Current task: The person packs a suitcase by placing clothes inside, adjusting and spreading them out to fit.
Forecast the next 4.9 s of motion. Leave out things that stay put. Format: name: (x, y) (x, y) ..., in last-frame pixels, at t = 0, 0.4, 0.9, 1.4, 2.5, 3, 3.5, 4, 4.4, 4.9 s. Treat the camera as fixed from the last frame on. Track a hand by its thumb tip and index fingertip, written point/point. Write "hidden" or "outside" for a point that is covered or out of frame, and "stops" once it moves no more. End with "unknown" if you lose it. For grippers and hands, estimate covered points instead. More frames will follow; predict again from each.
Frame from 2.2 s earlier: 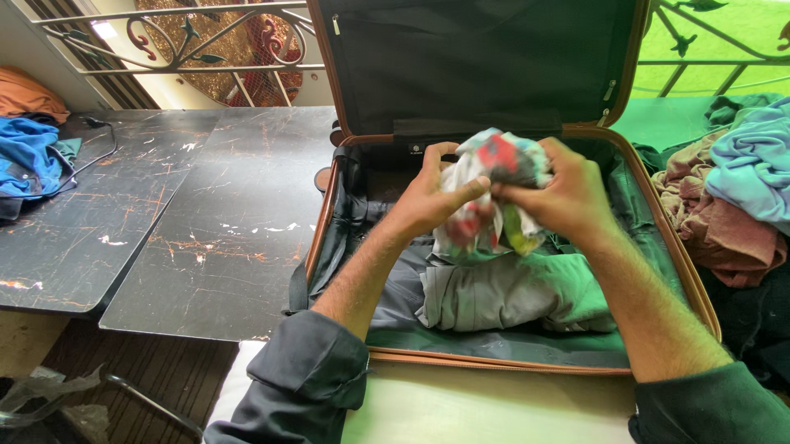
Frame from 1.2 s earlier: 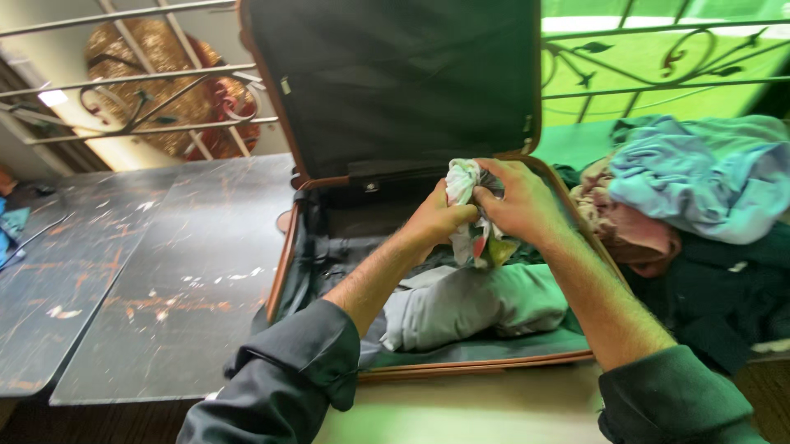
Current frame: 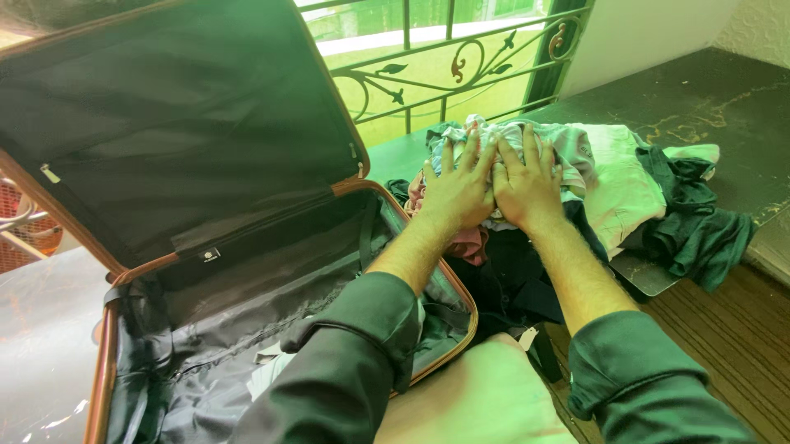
gray garment: (272, 370) (272, 370) (295, 380) (206, 372) (228, 359) (225, 366) (228, 342) (228, 340) (237, 333) (228, 357)
left hand: (492, 184)/(492, 138) (411, 259)/(394, 199) (301, 384)/(315, 321) (252, 361)/(236, 305) (232, 309)/(248, 321) (255, 321)/(246, 301) (221, 294)/(241, 288) (190, 292)/(211, 286) (141, 289)/(162, 279) (170, 276)/(204, 274)
right hand: (493, 165)/(498, 134) (395, 209)/(383, 173) (281, 292)/(278, 256) (257, 340)/(242, 308) (285, 285)/(287, 273) (255, 261)/(248, 260) (256, 305)/(275, 270) (271, 287)/(273, 273) (306, 249)/(305, 243) (251, 320)/(257, 276)

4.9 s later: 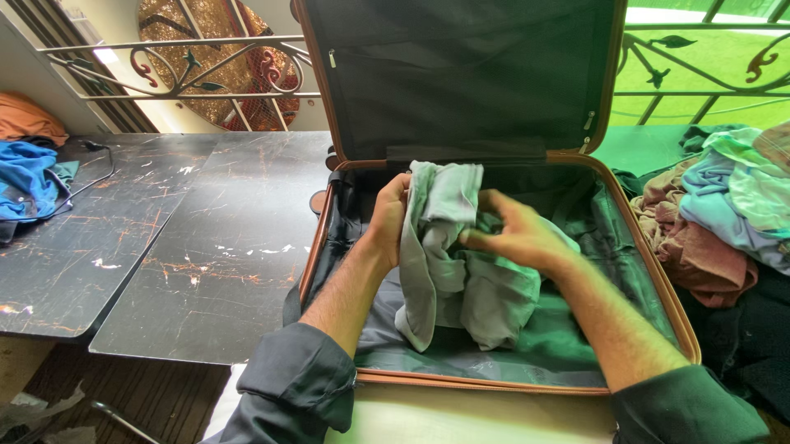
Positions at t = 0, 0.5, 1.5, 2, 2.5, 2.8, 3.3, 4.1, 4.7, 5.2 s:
gray garment: (464, 259) (468, 247) (460, 239) (457, 236) (490, 225) (486, 244) (476, 252) (472, 241) (466, 246) (456, 242)
left hand: (416, 173)/(442, 182) (422, 177)/(435, 203) (430, 187)/(437, 193) (412, 174)/(421, 176) (417, 203)/(411, 174) (465, 261)/(470, 202) (435, 191)/(440, 200) (447, 206)/(439, 188) (448, 199)/(454, 204) (459, 202)/(468, 202)
right hand: (464, 239)/(475, 203) (503, 186)/(496, 187) (476, 202)/(491, 186) (480, 204)/(482, 193) (533, 177)/(525, 176) (512, 171)/(498, 193) (528, 172)/(527, 165) (514, 181)/(501, 182) (515, 171)/(523, 178) (475, 207)/(477, 193)

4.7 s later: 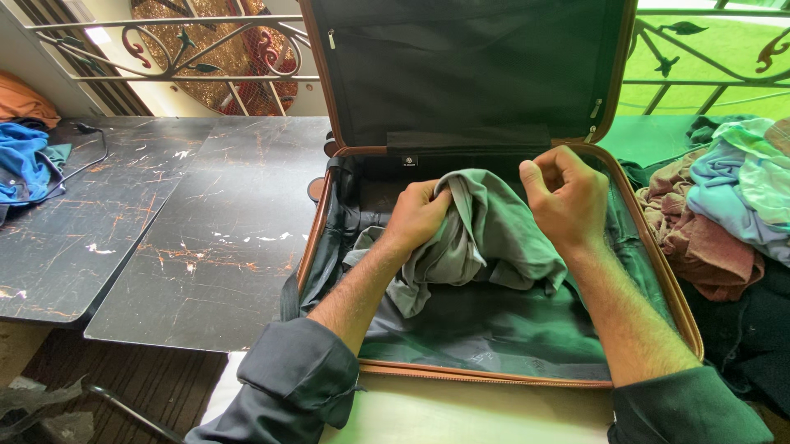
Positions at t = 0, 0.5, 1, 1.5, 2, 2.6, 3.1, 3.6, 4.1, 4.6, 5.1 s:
gray garment: (472, 239) (463, 235) (459, 210) (478, 226) (471, 229) (471, 224) (462, 197) (494, 195) (481, 264) (471, 189) (511, 207)
left hand: (454, 191)/(460, 196) (466, 194)/(475, 194) (401, 159)/(418, 162) (395, 185)/(379, 181) (448, 260)/(436, 211) (438, 190)/(426, 195) (409, 144)/(445, 138) (441, 163)/(439, 168) (481, 225)/(494, 175) (445, 167)/(432, 139) (478, 195)/(447, 132)
right hand: (525, 163)/(533, 170) (482, 199)/(485, 185) (543, 169)/(532, 154) (583, 177)/(585, 165) (502, 242)/(499, 199) (517, 192)/(519, 190) (474, 225)/(482, 141) (517, 197)/(509, 159) (487, 187)/(463, 211) (503, 162)/(467, 178) (526, 176)/(514, 163)

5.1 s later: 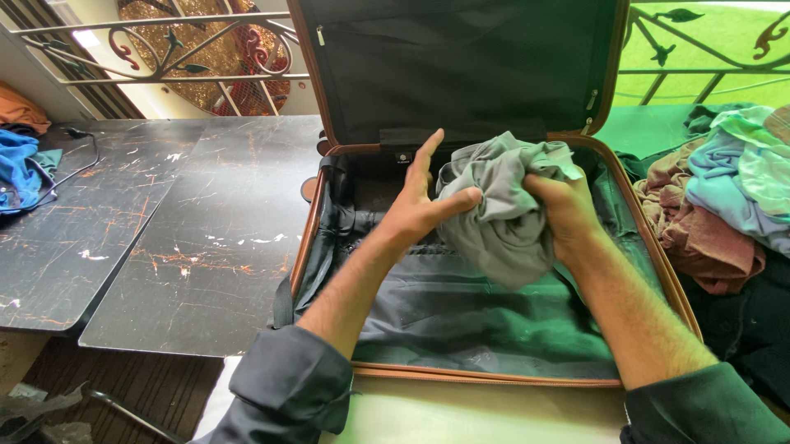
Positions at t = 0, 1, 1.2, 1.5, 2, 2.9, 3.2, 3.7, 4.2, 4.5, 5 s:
gray garment: (506, 207) (692, 142) outside outside outside outside stops
left hand: (474, 194)/(442, 131) (689, 159)/(665, 89) outside outside outside (463, 227)/(458, 174) (432, 243)/(422, 204) (384, 145)/(402, 149) (311, 153)/(362, 140) (439, 187)/(428, 141) (451, 199)/(439, 157)
right hand: (522, 175)/(510, 161) (722, 151)/(789, 85) outside outside outside (480, 205)/(480, 163) (457, 222)/(466, 194) (504, 138)/(506, 124) (583, 137)/(553, 133) (461, 201)/(478, 149) (479, 204)/(491, 154)

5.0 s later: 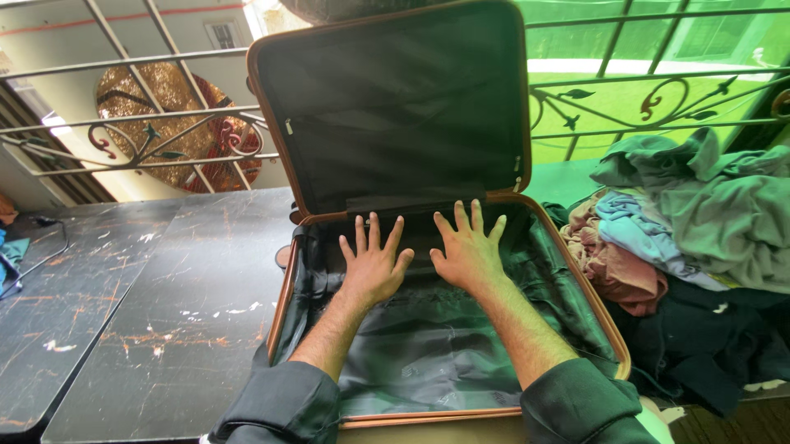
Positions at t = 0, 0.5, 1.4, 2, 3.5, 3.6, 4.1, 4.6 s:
gray garment: (706, 200) (706, 200) (720, 204) (585, 168) (439, 269) (431, 275) (412, 297) (427, 292)
left hand: (410, 252)/(397, 218) (553, 234)/(561, 177) (687, 241)/(728, 187) (560, 193)/(581, 144) (364, 272)/(352, 249) (395, 279)/(375, 230) (363, 243)/(375, 244) (380, 261)/(393, 244)
right hand: (434, 254)/(439, 213) (568, 210)/(572, 173) (718, 238)/(739, 204) (582, 185)/(598, 150) (485, 253)/(466, 216) (469, 261)/(441, 226) (468, 283)/(436, 238) (467, 253)/(465, 247)

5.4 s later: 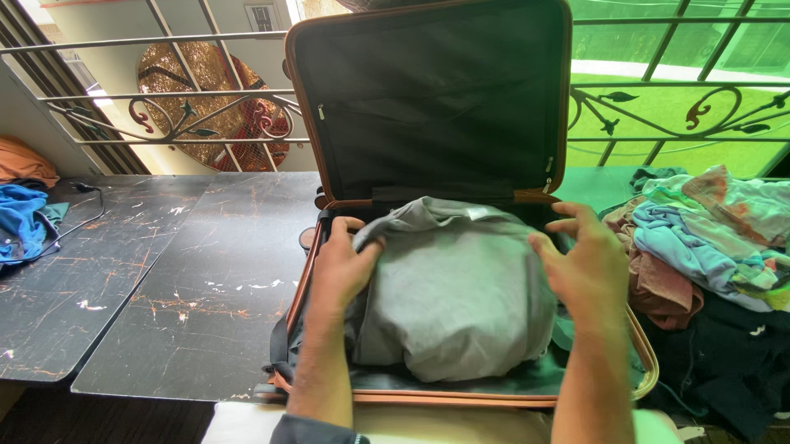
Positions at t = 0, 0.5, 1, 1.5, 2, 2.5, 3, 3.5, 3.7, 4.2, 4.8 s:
gray garment: (452, 290) (451, 306) (442, 286) (428, 284) (426, 282) (442, 275) (438, 316) (437, 316) (435, 322) (453, 285) (457, 310)
left hand: (382, 238)/(373, 236) (402, 288)/(365, 297) (367, 260)/(360, 260) (371, 231)/(377, 231) (388, 263)/(387, 228) (349, 260)/(343, 234) (349, 259)/(336, 240) (374, 322)/(357, 272) (366, 321)/(354, 288) (360, 244)/(360, 249) (346, 242)/(353, 249)
right hand: (526, 245)/(546, 218) (496, 305)/(528, 299) (526, 268)/(535, 267) (487, 283)/(514, 295) (484, 307)/(504, 305) (573, 220)/(566, 224) (556, 248)/(575, 230) (491, 328)/(491, 265) (500, 324)/(490, 295) (561, 237)/(555, 234) (589, 242)/(583, 232)

